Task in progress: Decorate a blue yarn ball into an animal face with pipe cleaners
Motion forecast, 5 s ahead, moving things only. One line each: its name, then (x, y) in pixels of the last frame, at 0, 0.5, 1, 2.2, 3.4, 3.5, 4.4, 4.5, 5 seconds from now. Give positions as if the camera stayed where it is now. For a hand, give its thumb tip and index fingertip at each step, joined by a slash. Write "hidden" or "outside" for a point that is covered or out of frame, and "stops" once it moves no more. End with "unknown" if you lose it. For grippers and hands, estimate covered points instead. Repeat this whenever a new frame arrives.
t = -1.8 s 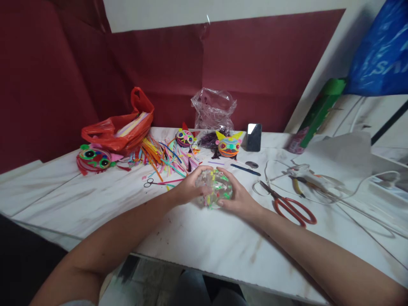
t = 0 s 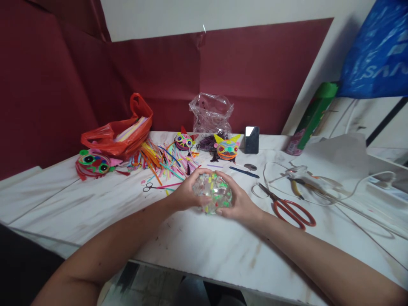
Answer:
left hand: (212, 202)/(211, 174) (212, 201)/(210, 174) (210, 188)/(208, 174) (204, 175)/(209, 173) (210, 194)/(208, 173) (210, 194)/(209, 173) (212, 193)/(209, 174) (212, 192)/(208, 173) (210, 181)/(209, 176)
right hand: (215, 213)/(214, 173) (215, 212)/(214, 173) (213, 210)/(213, 172) (212, 202)/(215, 172) (215, 192)/(217, 169) (216, 190)/(218, 169) (216, 194)/(216, 170) (217, 194)/(216, 169) (216, 191)/(215, 172)

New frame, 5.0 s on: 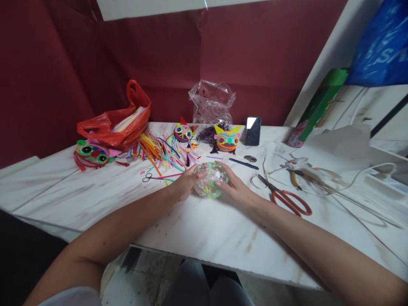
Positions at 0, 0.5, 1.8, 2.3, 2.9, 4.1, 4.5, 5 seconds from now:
left hand: (208, 172)/(208, 167) (207, 170)/(207, 167) (211, 179)/(208, 166) (209, 172)/(206, 166) (211, 174)/(206, 167) (209, 176)/(206, 164) (213, 184)/(208, 163) (216, 191)/(210, 160)
right hand: (215, 181)/(214, 163) (213, 185)/(212, 162) (214, 182)/(211, 167) (211, 188)/(211, 165) (212, 188)/(211, 166) (205, 199)/(210, 164) (208, 197)/(210, 167) (206, 201)/(210, 171)

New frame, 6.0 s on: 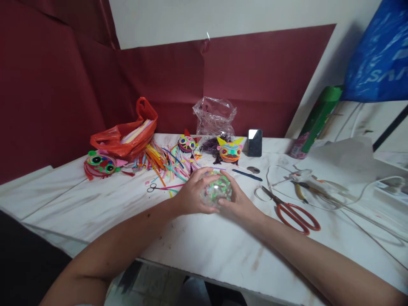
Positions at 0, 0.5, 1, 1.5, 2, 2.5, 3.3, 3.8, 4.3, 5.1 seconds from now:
left hand: (218, 214)/(219, 178) (221, 213)/(216, 174) (219, 220)/(210, 168) (217, 206)/(211, 171) (215, 212)/(214, 177) (217, 218)/(218, 178) (219, 221)/(218, 179) (221, 220)/(219, 178) (224, 215)/(217, 177) (218, 206)/(220, 184)
right hand: (218, 200)/(220, 171) (215, 207)/(222, 173) (214, 207)/(222, 171) (213, 210)/(219, 175) (215, 206)/(220, 172) (217, 206)/(219, 172) (217, 208)/(219, 173) (215, 211)/(222, 174) (213, 211)/(219, 178) (218, 198)/(220, 173)

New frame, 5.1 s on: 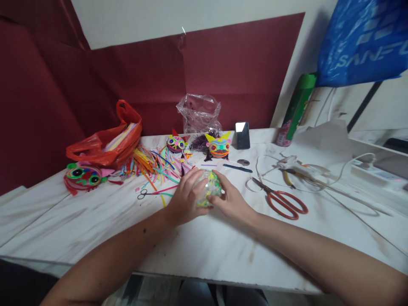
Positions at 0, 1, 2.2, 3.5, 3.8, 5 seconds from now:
left hand: (210, 205)/(208, 183) (209, 204)/(203, 179) (207, 207)/(200, 169) (200, 191)/(199, 174) (200, 194)/(199, 177) (204, 196)/(199, 171)

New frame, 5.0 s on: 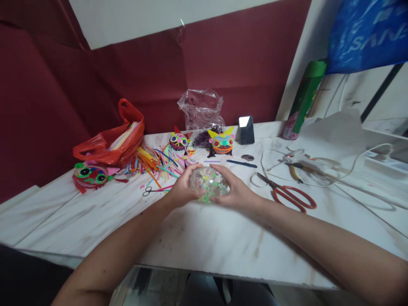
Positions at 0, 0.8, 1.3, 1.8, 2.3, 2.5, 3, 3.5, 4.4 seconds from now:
left hand: (207, 192)/(202, 168) (209, 195)/(203, 168) (204, 195)/(203, 172) (207, 197)/(205, 172) (209, 202)/(207, 168) (208, 202)/(208, 170) (209, 197)/(208, 168) (209, 194)/(208, 168) (216, 204)/(207, 167)

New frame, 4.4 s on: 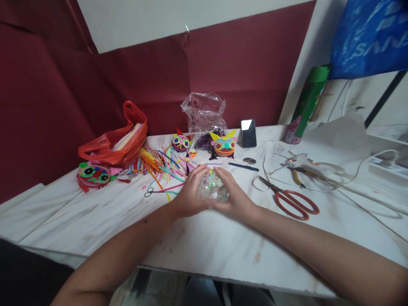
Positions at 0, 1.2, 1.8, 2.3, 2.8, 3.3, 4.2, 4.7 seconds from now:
clear plastic ball stuffed with colorful scraps: (212, 186) (210, 182) (206, 180) (204, 176) (210, 184) (213, 179) (210, 181) (210, 182)
left hand: (218, 207)/(209, 169) (211, 197)/(211, 176) (209, 198)/(200, 165) (188, 168)/(203, 166) (194, 171)/(212, 176) (210, 199)/(199, 162) (215, 202)/(197, 164) (217, 203)/(198, 166)
right hand: (208, 204)/(212, 168) (218, 183)/(215, 169) (218, 179)/(215, 165) (211, 197)/(212, 160) (209, 208)/(208, 167) (211, 194)/(216, 162) (219, 184)/(214, 162) (219, 184)/(216, 163)

